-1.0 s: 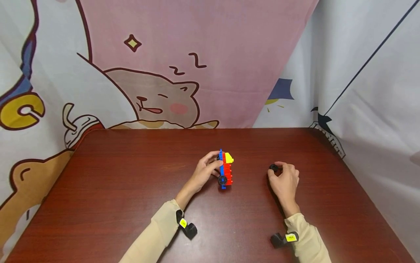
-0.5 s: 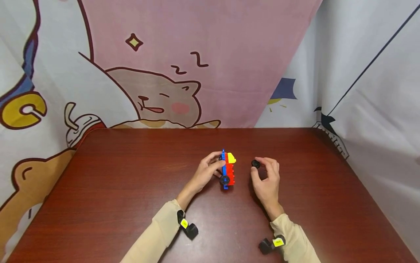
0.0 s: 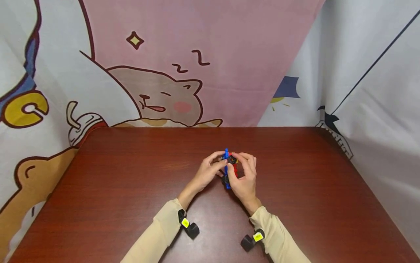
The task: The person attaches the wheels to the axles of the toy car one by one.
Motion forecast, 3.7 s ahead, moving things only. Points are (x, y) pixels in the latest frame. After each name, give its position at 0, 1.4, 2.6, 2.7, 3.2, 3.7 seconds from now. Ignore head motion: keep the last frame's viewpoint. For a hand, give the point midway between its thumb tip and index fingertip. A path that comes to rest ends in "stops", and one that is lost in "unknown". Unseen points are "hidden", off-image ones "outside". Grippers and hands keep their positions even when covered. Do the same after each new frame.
black toy wheel: (232, 160) (227, 162) (223, 158) (222, 157) (223, 154) (222, 151)

